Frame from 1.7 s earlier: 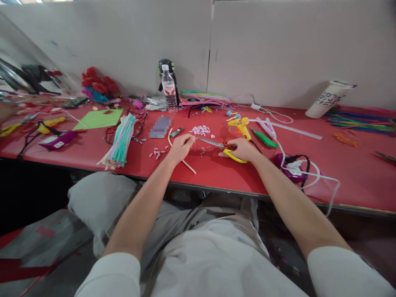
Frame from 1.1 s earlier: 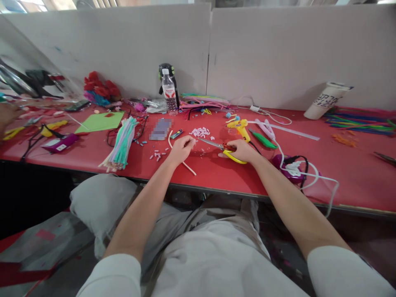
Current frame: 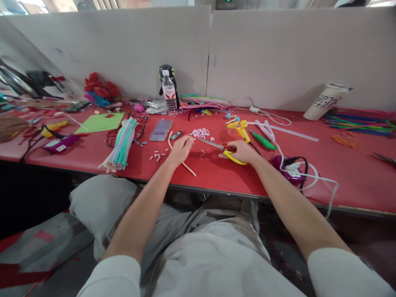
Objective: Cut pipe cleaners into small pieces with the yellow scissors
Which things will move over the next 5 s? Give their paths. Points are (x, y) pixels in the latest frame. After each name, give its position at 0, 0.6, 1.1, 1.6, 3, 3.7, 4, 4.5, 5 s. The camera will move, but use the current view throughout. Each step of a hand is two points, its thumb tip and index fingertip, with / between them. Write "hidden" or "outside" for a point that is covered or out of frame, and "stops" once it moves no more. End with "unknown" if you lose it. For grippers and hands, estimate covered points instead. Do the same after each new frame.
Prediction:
left hand: (192, 139)/(191, 147) (195, 139)/(194, 147) (195, 140)/(194, 147) (195, 140)/(194, 148) (170, 141)/(166, 148) (192, 137)/(196, 135) (192, 138)/(195, 137) (192, 139)/(194, 138) (193, 135)/(193, 135)

